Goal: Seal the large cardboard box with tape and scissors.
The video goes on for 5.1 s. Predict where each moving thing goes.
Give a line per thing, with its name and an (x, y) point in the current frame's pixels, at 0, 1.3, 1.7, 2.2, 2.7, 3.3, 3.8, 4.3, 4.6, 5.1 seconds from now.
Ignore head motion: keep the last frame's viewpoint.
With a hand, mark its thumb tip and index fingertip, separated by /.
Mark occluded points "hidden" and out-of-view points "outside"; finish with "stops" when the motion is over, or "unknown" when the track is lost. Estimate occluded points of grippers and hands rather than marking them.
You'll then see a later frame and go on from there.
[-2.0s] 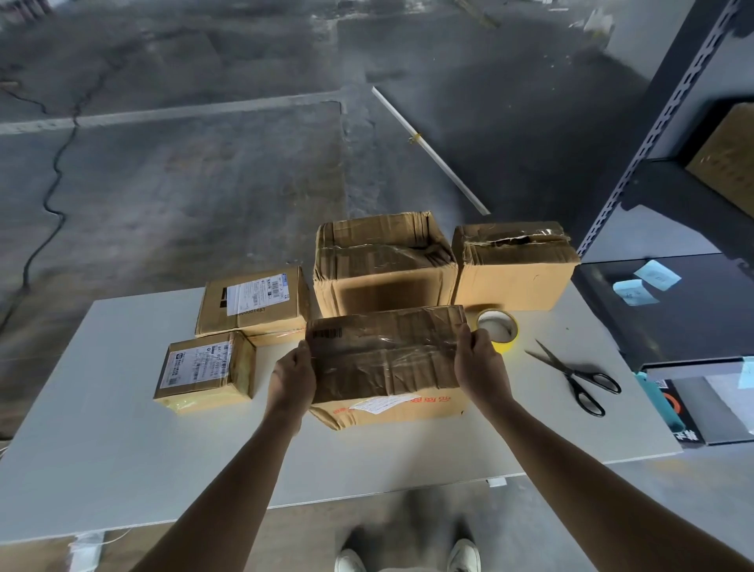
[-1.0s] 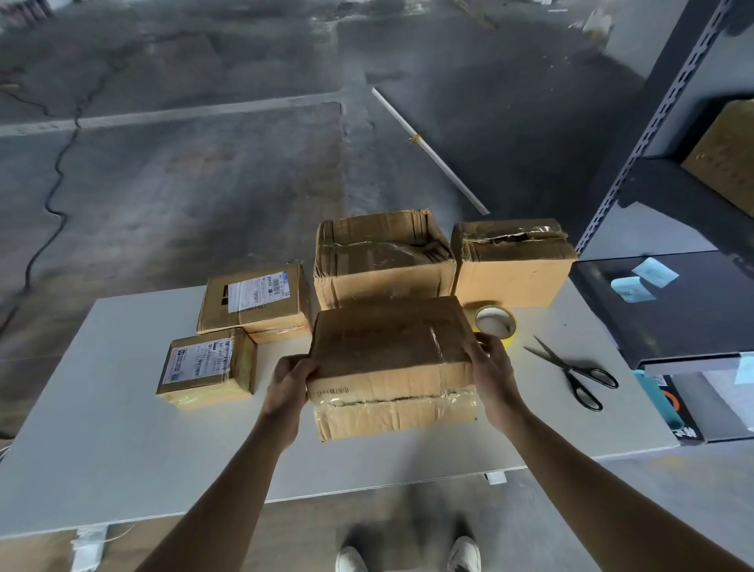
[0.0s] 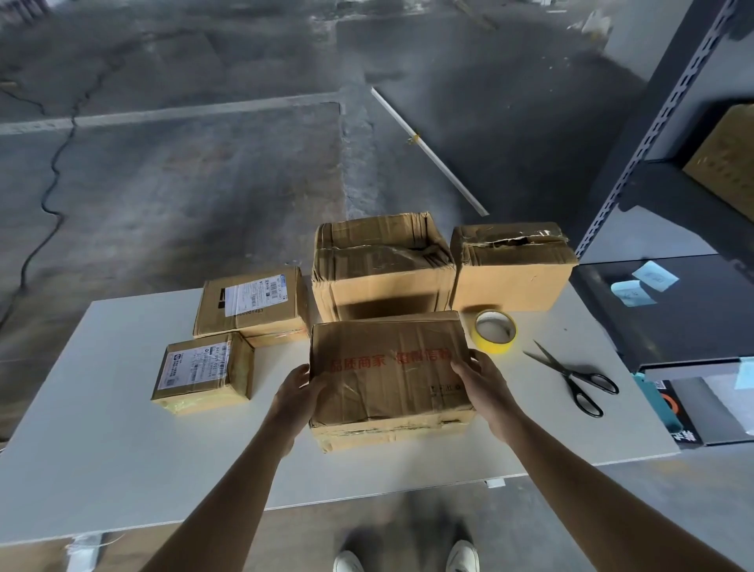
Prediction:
large taped cardboard box with red print and label: (391, 379) (389, 375) (391, 369) (388, 365) (388, 363) (390, 372) (386, 373) (373, 385) (343, 392) (223, 373)
left hand: (330, 368)/(320, 366) (293, 340)/(311, 341) (314, 351)/(321, 357) (316, 362)/(326, 361) (316, 342)/(319, 356) (295, 344)/(326, 355) (314, 364)/(318, 369) (292, 396)/(303, 397) (262, 409)/(275, 404) (148, 371)/(178, 360)
right hand: (453, 356)/(458, 351) (477, 331)/(450, 349) (473, 337)/(455, 348) (463, 343)/(456, 355) (463, 333)/(447, 346) (479, 336)/(452, 350) (453, 354)/(450, 351) (432, 359)/(429, 352) (414, 360)/(411, 350) (334, 344)/(336, 335)

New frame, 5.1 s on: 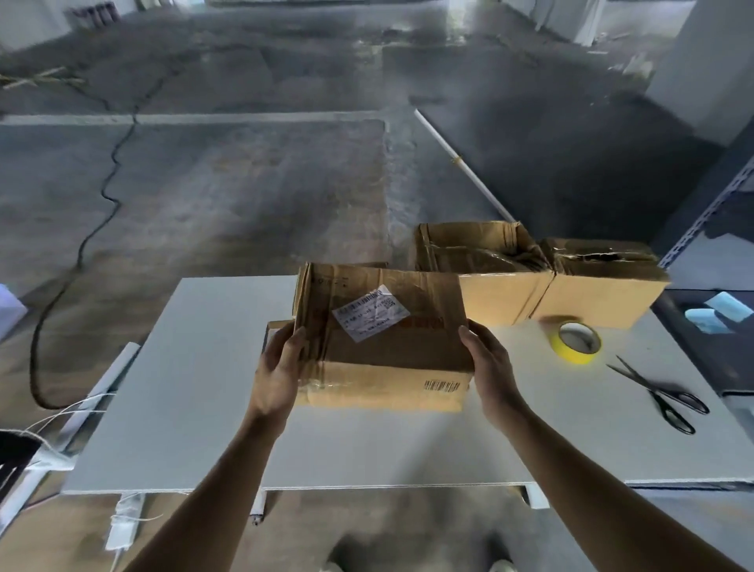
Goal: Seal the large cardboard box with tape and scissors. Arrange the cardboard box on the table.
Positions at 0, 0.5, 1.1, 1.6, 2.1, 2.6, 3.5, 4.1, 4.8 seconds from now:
large taped cardboard box with red print and label: (382, 337) (320, 304) (223, 274) (195, 267) (229, 285) stops
left hand: (301, 330)/(317, 326) (225, 293)/(247, 289) (141, 267)/(156, 262) (122, 259)/(128, 260) (169, 286)/(181, 286) (173, 284)/(171, 283) (300, 297)/(304, 288) (443, 302)/(435, 280) (485, 283)/(473, 238)
right hand: (463, 328)/(452, 323) (393, 292)/(383, 290) (274, 256)/(276, 257) (226, 257)/(245, 261) (263, 279)/(263, 273) (266, 283)/(271, 278) (396, 313)/(405, 307) (500, 322)/(500, 315) (505, 276)/(513, 269)

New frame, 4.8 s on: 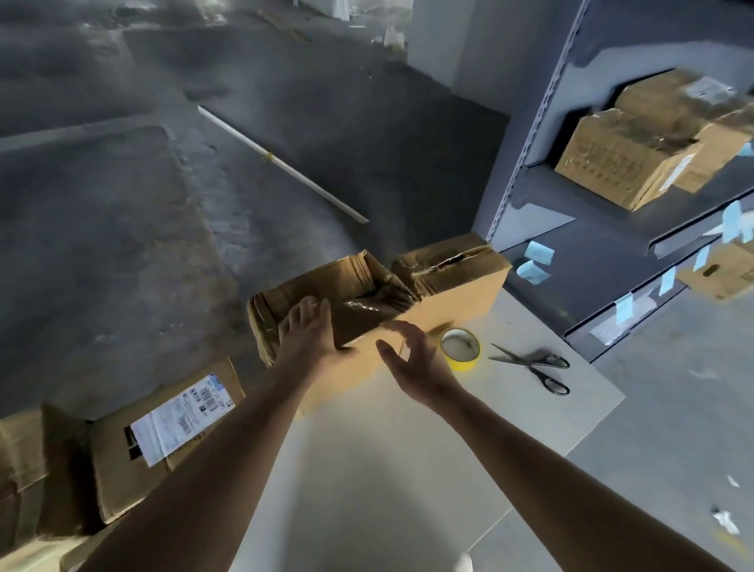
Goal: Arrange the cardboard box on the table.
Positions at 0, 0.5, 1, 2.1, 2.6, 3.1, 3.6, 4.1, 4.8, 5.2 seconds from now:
crumpled cardboard box: (333, 327) (339, 322) (343, 332) (385, 423) (399, 428) (358, 430) (352, 423) (355, 421) stops
left hand: (360, 346)/(325, 295) (357, 355)/(336, 316) (352, 372)/(340, 331) (357, 468)/(349, 390) (366, 436)/(348, 410) (390, 471)/(311, 388) (365, 436)/(312, 379) (360, 427)/(321, 376) (368, 432)/(327, 380) (372, 421)/(327, 378)
right hand: (380, 340)/(383, 323) (355, 337)/(366, 316) (369, 367)/(363, 336) (382, 473)/(391, 409) (372, 453)/(392, 418) (367, 427)/(350, 445) (366, 428)/(374, 382) (338, 455)/(365, 367) (359, 460)/(361, 401) (355, 477)/(376, 379)

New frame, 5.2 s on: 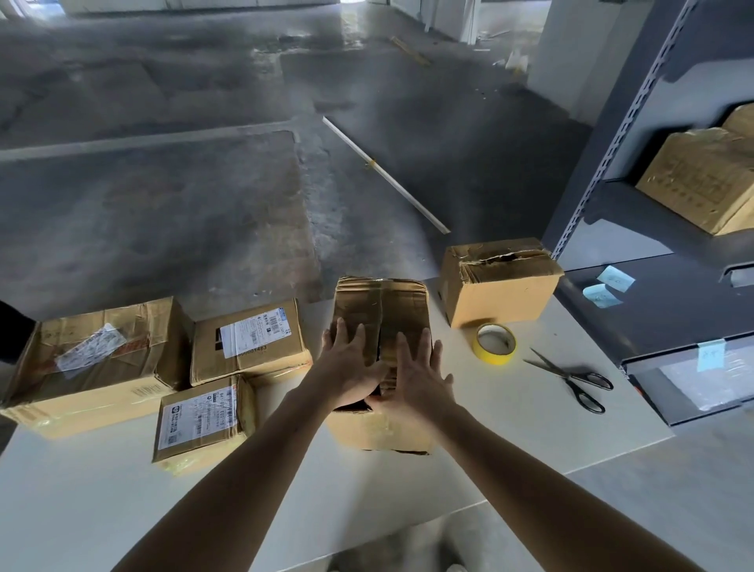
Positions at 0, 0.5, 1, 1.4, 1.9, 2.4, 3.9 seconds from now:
left hand: (386, 356)/(361, 319) (385, 358)/(361, 317) (388, 365)/(363, 321) (391, 423)/(365, 328) (389, 430)/(368, 334) (388, 410)/(345, 326) (372, 419)/(359, 387)
right hand: (363, 396)/(399, 329) (380, 380)/(401, 337) (400, 382)/(404, 334) (395, 384)/(395, 336) (378, 413)/(389, 352) (399, 414)/(419, 333) (405, 418)/(420, 374)

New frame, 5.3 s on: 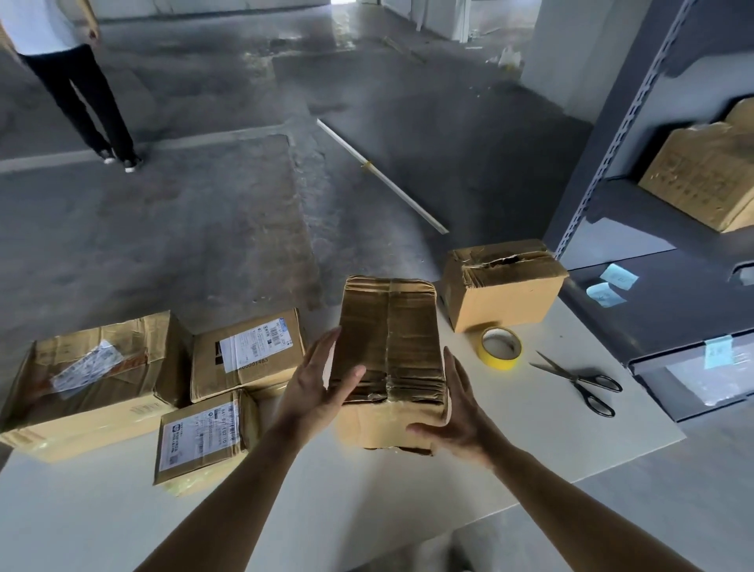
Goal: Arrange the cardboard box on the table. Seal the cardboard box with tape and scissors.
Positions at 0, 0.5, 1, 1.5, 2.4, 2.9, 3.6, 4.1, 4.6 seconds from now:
yellow tape roll: (498, 348) (498, 348) (498, 348) (503, 343) (498, 327) (462, 335) (464, 356) (485, 355) (486, 357)
left hand: (360, 364)/(342, 326) (430, 341)/(420, 305) (514, 339)/(507, 335) (509, 349)/(494, 334) (500, 329)/(485, 304) (478, 358)/(457, 301) (471, 362)/(453, 330) (461, 338)/(462, 338) (458, 355)/(455, 344)
right hand: (399, 422)/(427, 347) (459, 363)/(472, 334) (529, 357)/(527, 355) (510, 381)/(510, 358) (498, 349)/(496, 343) (478, 350)/(472, 351) (469, 357)/(460, 351) (492, 362)/(484, 349) (485, 374)/(484, 345)

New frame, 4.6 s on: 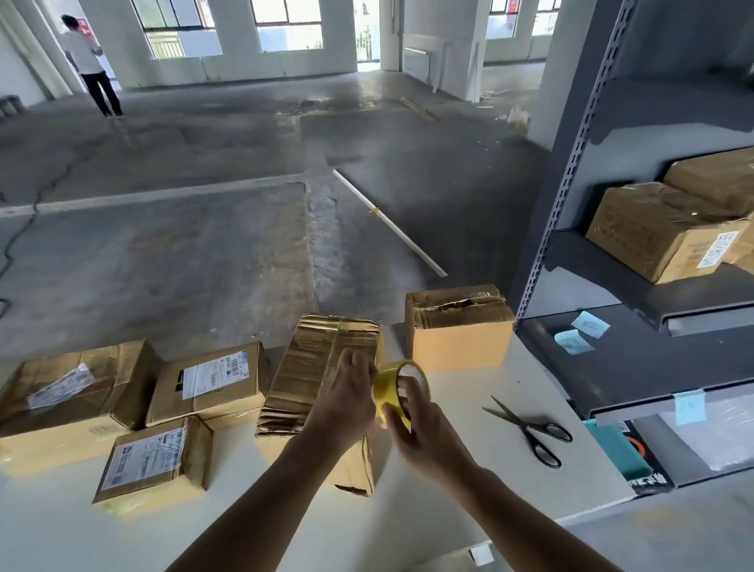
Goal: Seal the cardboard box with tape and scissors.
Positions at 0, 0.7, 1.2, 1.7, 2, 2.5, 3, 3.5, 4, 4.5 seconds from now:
yellow tape roll: (401, 394) (393, 400) (390, 396) (385, 411) (380, 422) (370, 416) (387, 417) (372, 363) (350, 340) (334, 318)
left hand: (378, 391)/(371, 379) (370, 366)/(378, 357) (368, 355)/(362, 356) (368, 364)/(362, 366) (361, 372)/(361, 343) (339, 356)/(342, 363) (333, 351)/(334, 354) (288, 362)/(293, 361) (281, 400)/(268, 365) (293, 411)/(269, 364)
right hand: (379, 407)/(388, 381) (367, 421)/(378, 385) (365, 416)/(373, 399) (378, 403)/(382, 398) (368, 421)/(375, 404) (359, 436)/(367, 432) (376, 408)/(389, 413) (372, 397)/(374, 372) (348, 368)/(350, 360) (350, 344)/(334, 336)

